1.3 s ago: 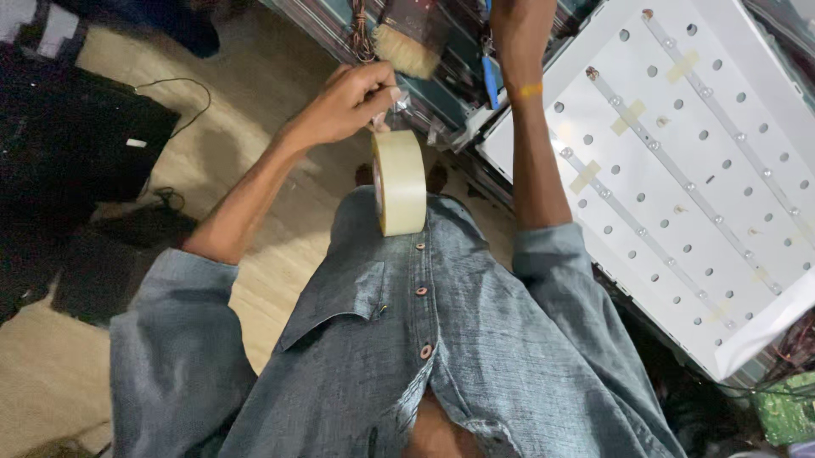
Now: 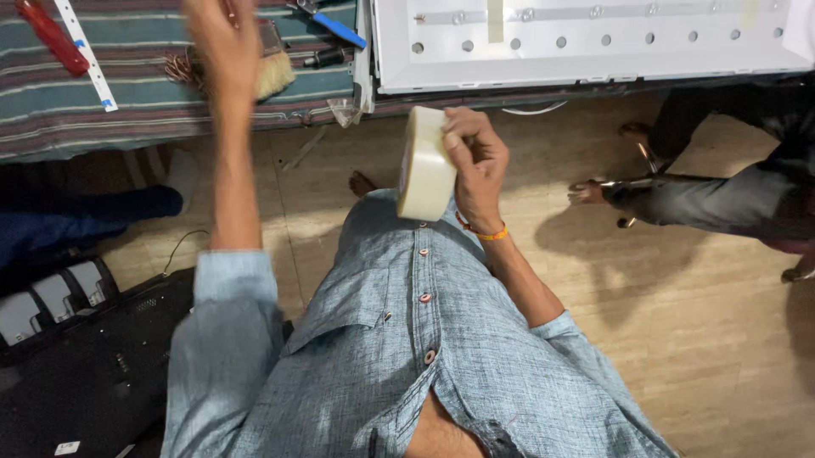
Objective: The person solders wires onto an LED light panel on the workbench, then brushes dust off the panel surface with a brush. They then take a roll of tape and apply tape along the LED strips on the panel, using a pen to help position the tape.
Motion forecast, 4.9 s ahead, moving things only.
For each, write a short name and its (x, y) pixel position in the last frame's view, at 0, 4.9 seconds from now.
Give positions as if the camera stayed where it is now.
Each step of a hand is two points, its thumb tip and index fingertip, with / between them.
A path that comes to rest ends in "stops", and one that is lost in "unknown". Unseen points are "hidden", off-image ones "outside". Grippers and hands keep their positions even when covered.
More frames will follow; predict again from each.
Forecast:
roll of clear tape: (427, 164) (594, 64)
left hand: outside (602, 41)/(594, 59)
right hand: (448, 138)/(450, 140) outside

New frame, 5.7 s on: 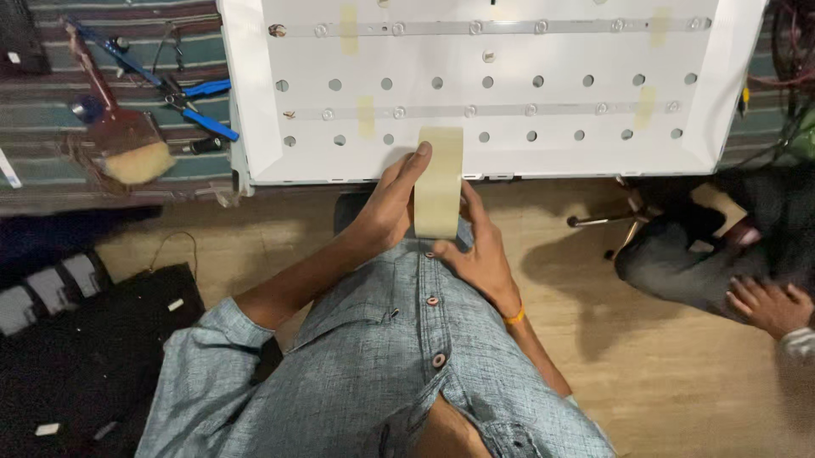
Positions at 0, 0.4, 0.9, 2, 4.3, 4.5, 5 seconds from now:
roll of clear tape: (438, 182) (437, 183) (432, 172) (436, 217) (459, 192) (455, 204) (453, 213)
blue pen-like tool: (117, 53) (117, 53) (117, 53) (117, 53) (347, 45) (524, 74) (523, 114)
left hand: (420, 148)/(450, 158) (404, 95)/(400, 95) (426, 95)/(449, 47) (401, 184)/(443, 134) (440, 129)/(469, 153) (432, 151)/(462, 160) (432, 158)/(460, 163)
right hand: (433, 239)/(462, 180) (430, 213)/(445, 182) (429, 189)/(448, 157) (435, 221)/(440, 208) (395, 33)/(401, 24) (491, 89)/(493, 79) (482, 132)/(483, 123)

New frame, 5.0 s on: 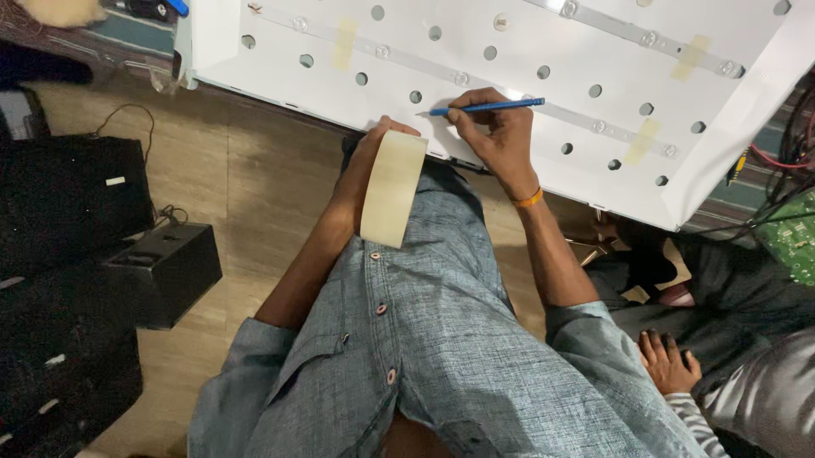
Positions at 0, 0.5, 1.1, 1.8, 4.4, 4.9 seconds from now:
roll of clear tape: (393, 188) (395, 187) (395, 188) (354, 199) (601, 83) (601, 81)
blue pen-like tool: (484, 107) (465, 97) (524, 107) (310, 68) outside outside
left hand: (390, 122)/(418, 138) (412, 148)/(417, 138) (402, 140)/(412, 143) (324, 127)/(354, 138) unknown
right hand: (454, 112)/(457, 103) (432, 106)/(436, 96) (489, 111)/(495, 106) (343, 65)/(354, 51) (619, 80)/(594, 73) (614, 78)/(597, 72)

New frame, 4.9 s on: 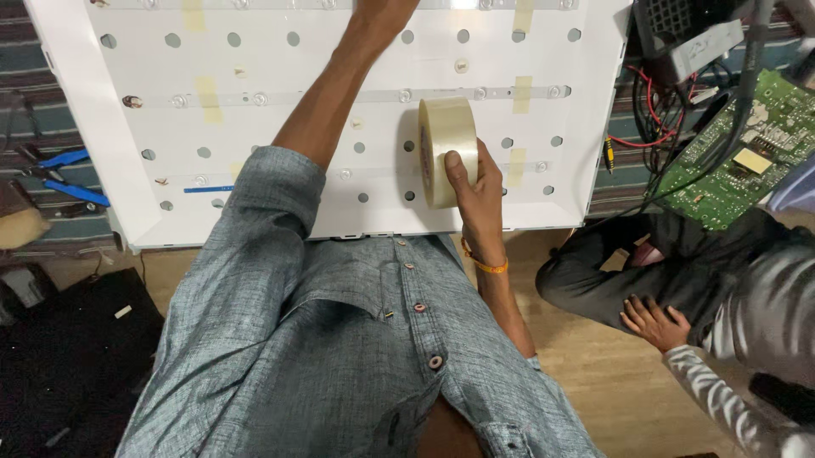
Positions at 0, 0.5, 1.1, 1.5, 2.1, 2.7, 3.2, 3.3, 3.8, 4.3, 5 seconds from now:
roll of clear tape: (448, 151) (446, 152) (447, 140) (447, 159) (445, 206) (445, 190) (442, 263) (441, 268) (442, 255) (453, 246) (441, 249)
right hand: (448, 156)/(449, 139) (447, 155)/(448, 136) (455, 154)/(452, 132) (451, 179)/(448, 162) (446, 207)/(447, 194) (448, 196)/(453, 173) (442, 255)/(448, 238) (438, 265)/(447, 249) (437, 255)/(446, 240) (459, 263)/(464, 235) (443, 259)/(443, 236)

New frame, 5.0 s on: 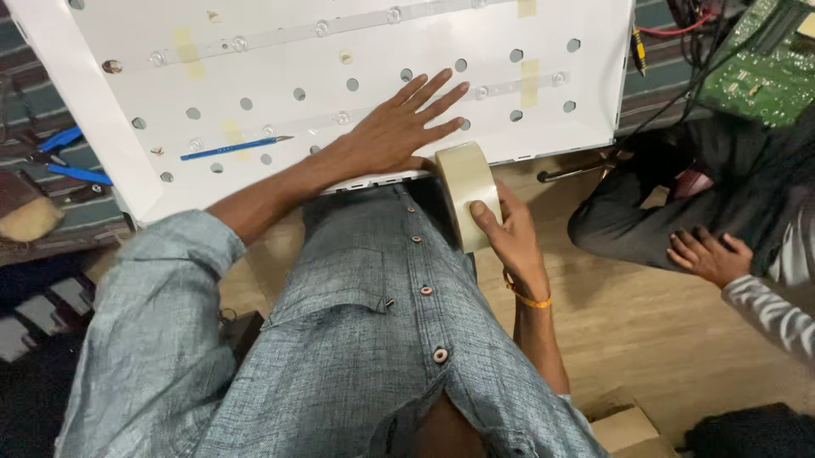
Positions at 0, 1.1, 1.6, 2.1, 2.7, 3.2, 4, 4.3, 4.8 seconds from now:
roll of clear tape: (469, 196) (503, 157) (503, 129) (493, 162) (484, 195) (483, 196) (481, 228) (480, 223) (517, 206)
blue pen-like tool: (236, 148) (236, 148) hidden hidden (531, 83) (513, 90) (419, 129) (427, 132) (427, 132)
left hand: (430, 173)/(456, 123) (476, 94)/(477, 112) (462, 66)/(473, 92) (456, 109)/(461, 115) (445, 143)/(468, 148) (444, 143)/(468, 147) (435, 199)/(446, 188) (433, 198)/(444, 186) (485, 159)/(502, 154)
right hand: (472, 205)/(468, 184) (520, 114)/(516, 117) unknown

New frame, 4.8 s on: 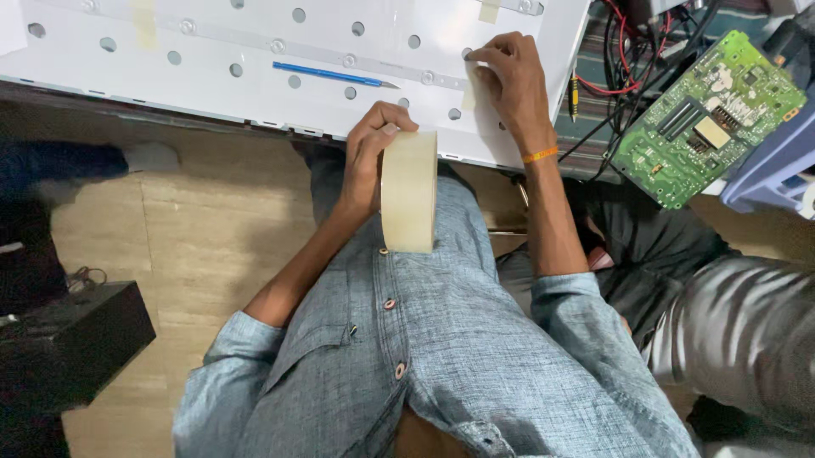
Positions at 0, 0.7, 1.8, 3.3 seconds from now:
roll of clear tape: (409, 191) (407, 193) (402, 187) (410, 219)
piece of yellowish masking tape: (471, 89) (469, 95) (470, 110) (555, 159)
left hand: (389, 130)/(408, 135) (383, 134)/(403, 138) (380, 129)/(398, 133) (439, 165)/(445, 179)
right hand: (482, 73)/(474, 57) (490, 81)/(485, 72) (487, 129)/(479, 124) (571, 154)/(566, 155)

